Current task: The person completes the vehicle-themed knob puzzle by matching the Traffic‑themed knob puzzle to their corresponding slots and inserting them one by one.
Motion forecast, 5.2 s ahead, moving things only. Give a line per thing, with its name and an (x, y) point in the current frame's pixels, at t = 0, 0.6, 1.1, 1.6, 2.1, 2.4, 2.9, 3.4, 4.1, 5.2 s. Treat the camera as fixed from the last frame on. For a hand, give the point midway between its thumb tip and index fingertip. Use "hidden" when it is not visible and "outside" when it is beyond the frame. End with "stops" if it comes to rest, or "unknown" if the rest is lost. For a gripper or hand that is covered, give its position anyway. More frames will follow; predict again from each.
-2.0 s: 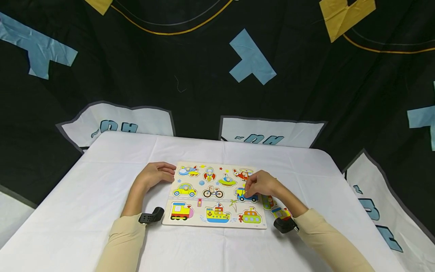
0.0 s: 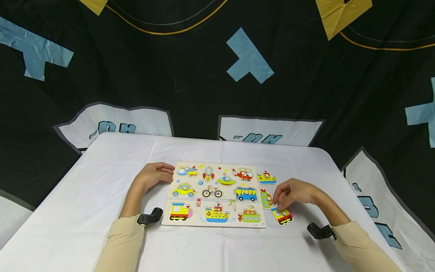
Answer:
red and yellow train puzzle piece: (282, 215) (281, 216) (282, 215) (282, 214) (271, 204) (258, 195) (235, 192) (214, 195) (195, 202) (180, 212)
right hand: (271, 204) (278, 213) (278, 214) (277, 212) (265, 202) (252, 193) (229, 191) (209, 194) (190, 201) (175, 211)

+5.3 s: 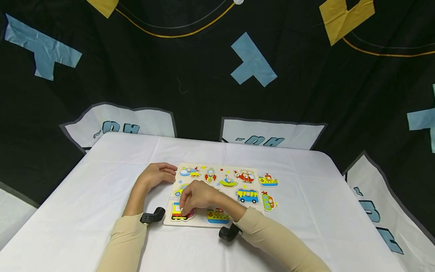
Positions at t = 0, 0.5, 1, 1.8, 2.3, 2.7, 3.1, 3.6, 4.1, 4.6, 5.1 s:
right hand: (178, 211) (177, 211) (179, 208) (210, 184) (233, 175) (247, 172) (258, 170) (263, 174) (262, 176) stops

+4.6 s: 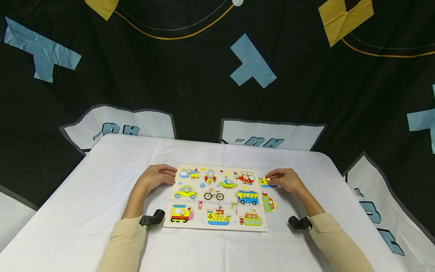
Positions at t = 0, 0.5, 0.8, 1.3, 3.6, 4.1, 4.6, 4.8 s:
yellow and blue ship puzzle piece: (268, 182) (268, 181) (269, 181) (269, 180) (228, 205) (220, 213) (219, 216) (219, 216)
right hand: (262, 178) (262, 179) (262, 179) (262, 178) (222, 202) (214, 210) (212, 214) (212, 215)

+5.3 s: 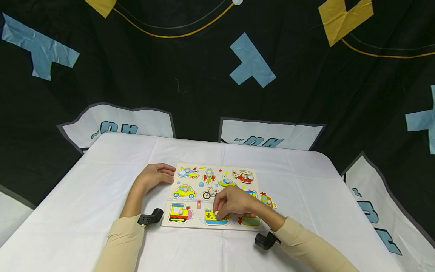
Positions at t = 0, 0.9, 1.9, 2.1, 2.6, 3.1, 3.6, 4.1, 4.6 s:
right hand: (211, 215) (219, 203) (252, 191) (257, 193) (263, 199) (263, 202) (262, 201) (264, 200) (259, 203)

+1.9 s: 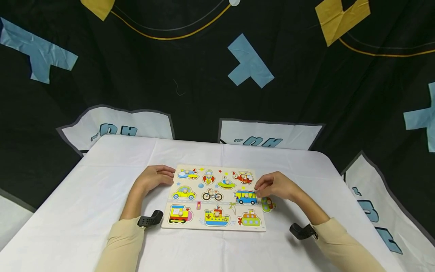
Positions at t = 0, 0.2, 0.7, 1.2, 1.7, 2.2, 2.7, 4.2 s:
green submarine puzzle piece: (267, 203) (267, 203) (267, 203) (267, 202) (267, 202) (269, 202) (264, 206) (249, 219)
right hand: (251, 191) (257, 193) (263, 199) (263, 202) (262, 201) (264, 200) (259, 203) (244, 217)

